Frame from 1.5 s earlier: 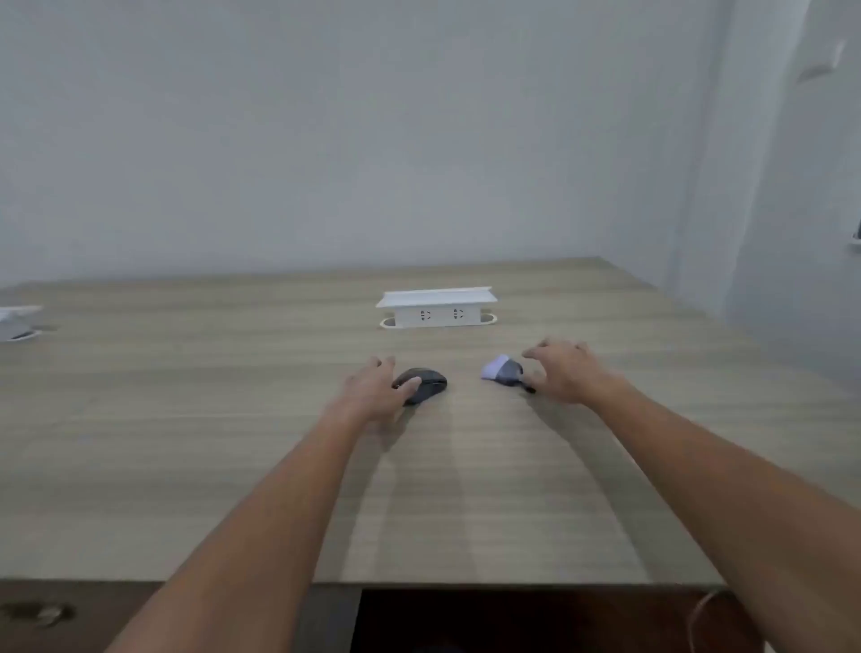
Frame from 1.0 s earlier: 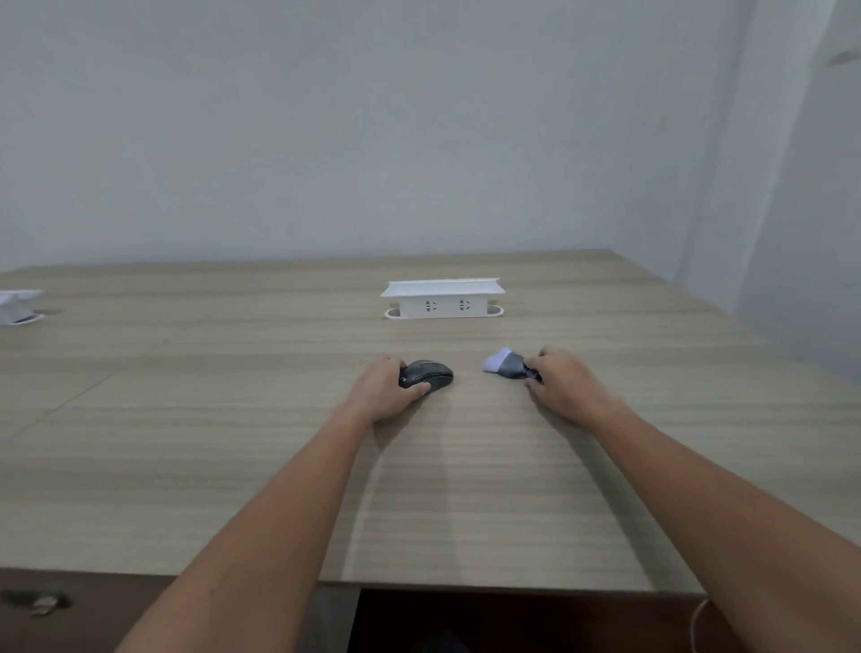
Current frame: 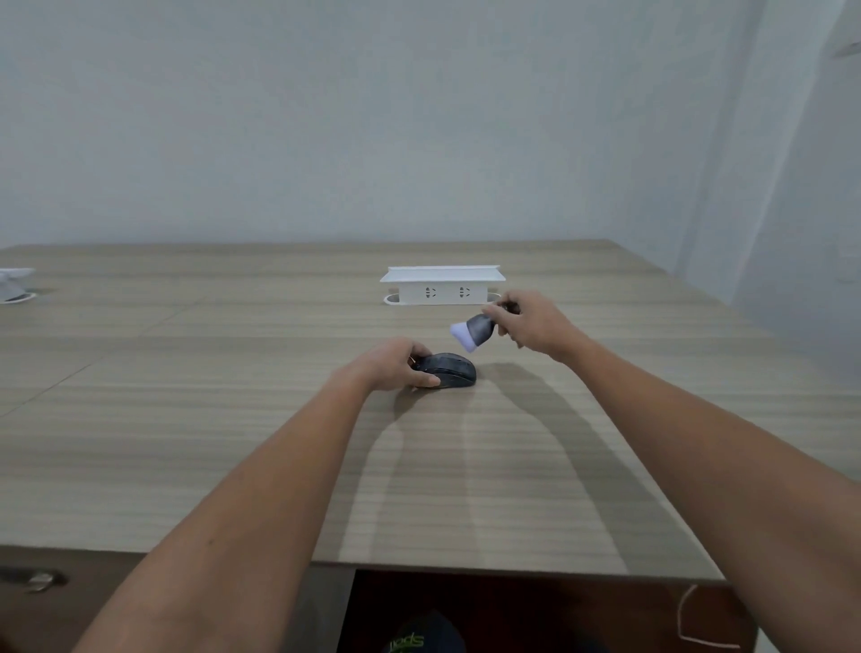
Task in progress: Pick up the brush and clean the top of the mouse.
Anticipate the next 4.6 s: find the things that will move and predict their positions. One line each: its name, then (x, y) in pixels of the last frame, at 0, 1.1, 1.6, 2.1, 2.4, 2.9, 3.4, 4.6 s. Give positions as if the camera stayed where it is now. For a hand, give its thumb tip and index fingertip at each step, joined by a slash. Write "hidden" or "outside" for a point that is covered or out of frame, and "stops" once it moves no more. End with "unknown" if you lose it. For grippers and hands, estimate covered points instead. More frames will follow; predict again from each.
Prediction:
small brush with dark handle and pale purple bristles: (480, 327) (475, 333) (483, 346) (474, 336) (472, 336) (498, 350) (478, 349) (490, 355)
right hand: (487, 307)/(492, 318) (473, 321)/(480, 331) (485, 331)/(488, 342) (481, 325)/(481, 333) (477, 324)/(482, 334) (492, 338)/(496, 346) (480, 339)/(480, 346) (492, 344)/(490, 353)

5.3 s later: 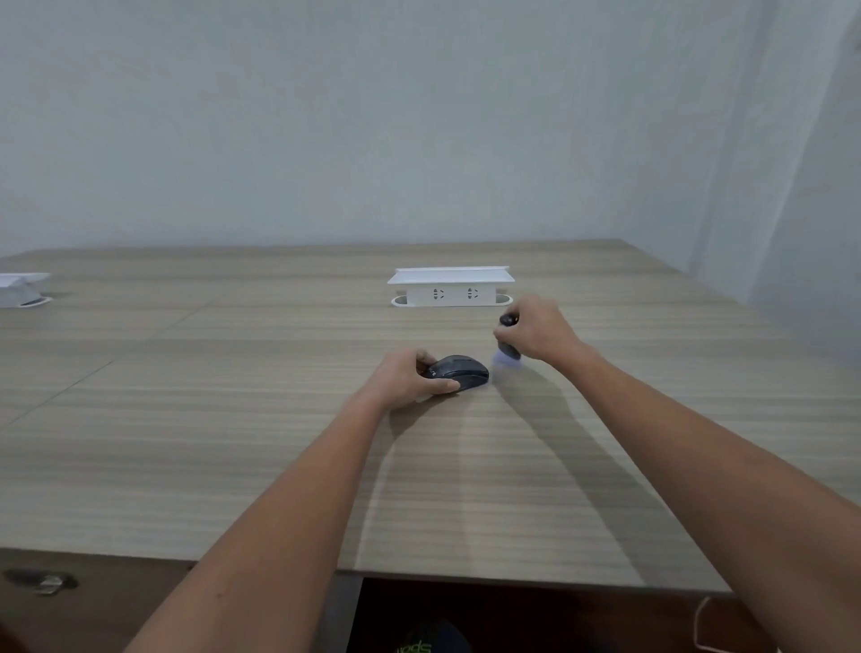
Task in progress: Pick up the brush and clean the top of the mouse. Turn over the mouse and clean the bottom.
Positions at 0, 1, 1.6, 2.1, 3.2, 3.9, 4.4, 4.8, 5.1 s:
small brush with dark handle and pale purple bristles: (509, 342) (468, 336) (466, 336) (473, 341) (476, 349) (492, 355) (508, 360) (489, 371) (483, 370)
left hand: (458, 385)/(446, 378) (453, 386)/(447, 376) (449, 387)/(445, 374) (452, 391)/(447, 377) (453, 390)/(446, 379) (455, 378)/(442, 364) (450, 360)/(450, 363) stops
right hand: (511, 339)/(518, 351) (467, 327)/(486, 327) (463, 328)/(484, 328) (470, 332)/(487, 327) (475, 338)/(487, 348) (497, 346)/(500, 355) (509, 352)/(506, 356) (491, 362)/(490, 365) (484, 360)/(483, 363)

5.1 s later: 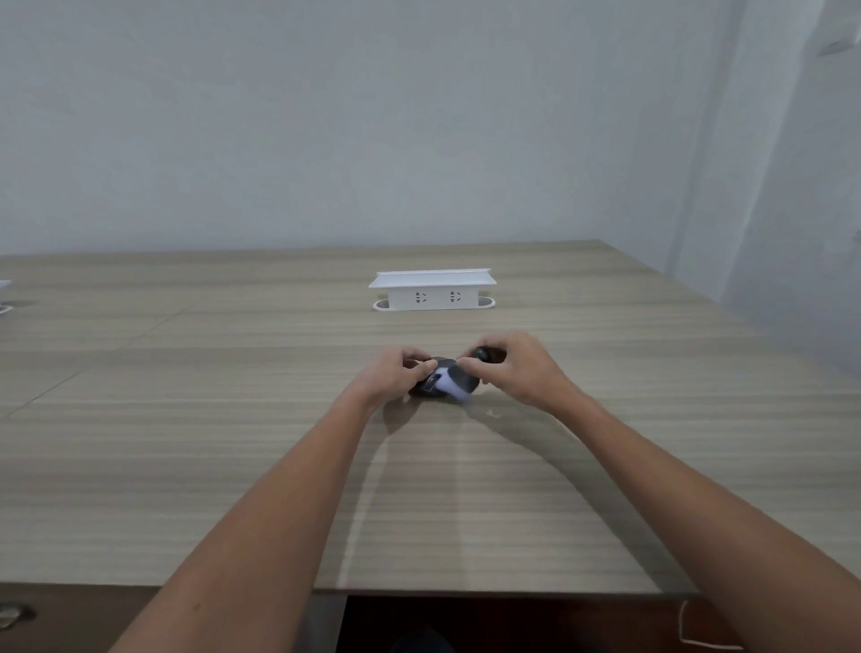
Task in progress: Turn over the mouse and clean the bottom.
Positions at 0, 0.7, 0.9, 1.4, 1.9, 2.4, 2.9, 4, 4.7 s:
small brush with dark handle and pale purple bristles: (465, 374) (463, 376) (468, 370) (478, 361) (459, 370) (484, 361) (474, 355) (464, 371) (473, 367)
right hand: (467, 364)/(466, 367) (463, 363)/(464, 368) (470, 356)/(470, 361) (476, 353)/(476, 361) (460, 356)/(462, 366) (485, 355)/(489, 367) (481, 348)/(483, 359) (467, 357)/(469, 367) (471, 351)/(476, 361)

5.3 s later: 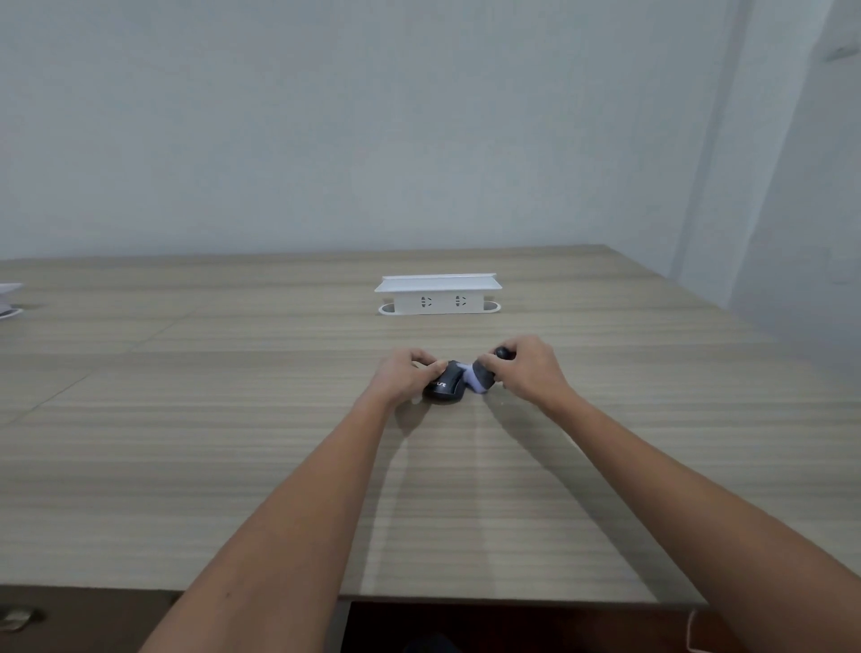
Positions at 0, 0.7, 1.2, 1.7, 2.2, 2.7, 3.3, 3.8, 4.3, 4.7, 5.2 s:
black computer mouse: (445, 381) (454, 383) (457, 387) (461, 387) (461, 388) (461, 391) (459, 393) (454, 396) (449, 390) stops
small brush with dark handle and pale purple bristles: (487, 370) (491, 352) (474, 359) (510, 363) (485, 372) (514, 371) (524, 381) (494, 372) (511, 375) (496, 375) (488, 375)
left hand: (445, 361)/(439, 369) (434, 372)/(434, 355) (437, 398)/(455, 366) (452, 399)/(463, 367) (452, 399)/(459, 374) (452, 387)/(456, 375) (451, 388)/(447, 377) (459, 391)/(452, 376) (453, 380)/(457, 368) (448, 375)/(456, 366) (445, 370)/(457, 366)
right hand: (487, 361)/(507, 374) (493, 340)/(507, 351) (480, 341)/(498, 355) (506, 346)/(509, 359) (484, 353)/(486, 363) (508, 355)/(506, 361) (517, 365)/(515, 375) (501, 356)/(497, 364) (513, 366)/(507, 372) (499, 370)/(493, 370) (485, 375)/(480, 374)

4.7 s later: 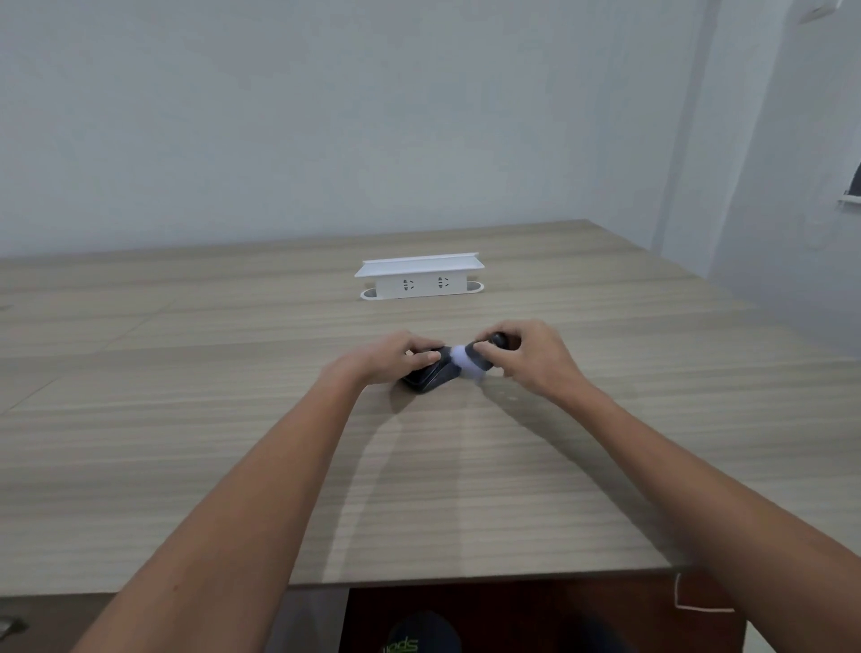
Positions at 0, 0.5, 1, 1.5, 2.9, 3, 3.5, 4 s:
small brush with dark handle and pale purple bristles: (479, 354) (471, 354) (453, 355) (460, 356) (439, 370) (452, 360) (456, 365) (461, 358)
left hand: (432, 357)/(439, 348) (429, 351)/(441, 347) (430, 350)/(442, 350) (426, 346)/(441, 346) (427, 348)/(439, 347) (427, 348)/(437, 346) (427, 343)/(429, 356) (444, 342)/(451, 344)
right hand: (482, 349)/(476, 349) (468, 355)/(463, 354) (452, 354)/(448, 353) (450, 358)/(451, 354) (437, 372)/(433, 367) (449, 358)/(448, 358) (458, 357)/(456, 360) (460, 352)/(455, 355)

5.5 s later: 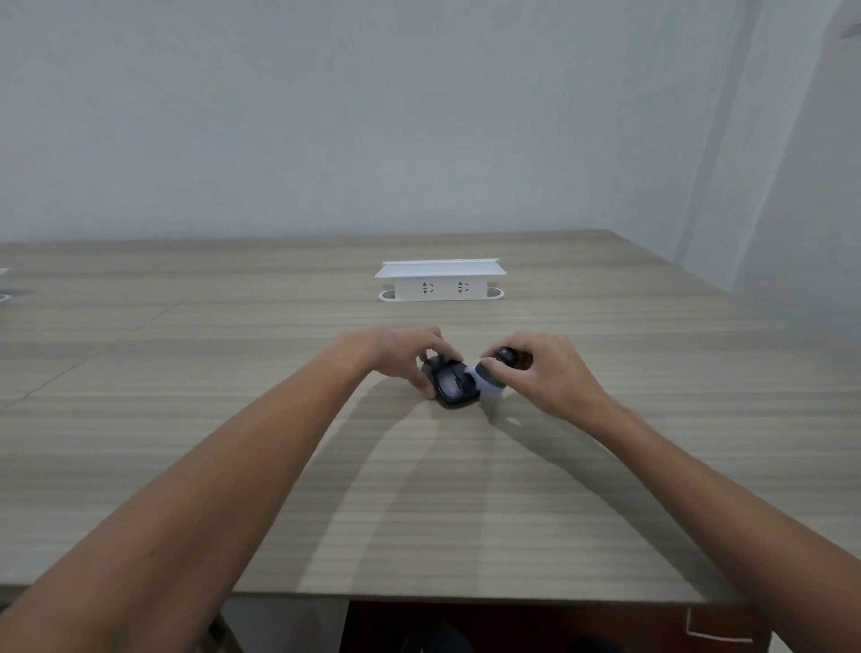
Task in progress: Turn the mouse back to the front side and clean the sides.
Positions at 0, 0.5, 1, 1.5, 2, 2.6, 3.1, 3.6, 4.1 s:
small brush with dark handle and pale purple bristles: (494, 369) (480, 374) (483, 367) (499, 372) (479, 375) (495, 364) (503, 362) (481, 368) (513, 359)
left hand: (432, 394)/(460, 362) (438, 395)/(454, 358) (439, 391)/(454, 356) (437, 393)/(452, 358) (440, 393)/(453, 359) (446, 391)/(447, 362) (445, 389)/(440, 370) (453, 379)/(443, 350) (452, 380)/(445, 357)
right hand: (489, 363)/(486, 365) (480, 365)/(479, 367) (486, 371)/(479, 366) (497, 371)/(489, 367) (481, 376)/(475, 373) (494, 360)/(490, 364) (502, 355)/(500, 363) (485, 361)/(479, 364) (516, 361)/(506, 354)

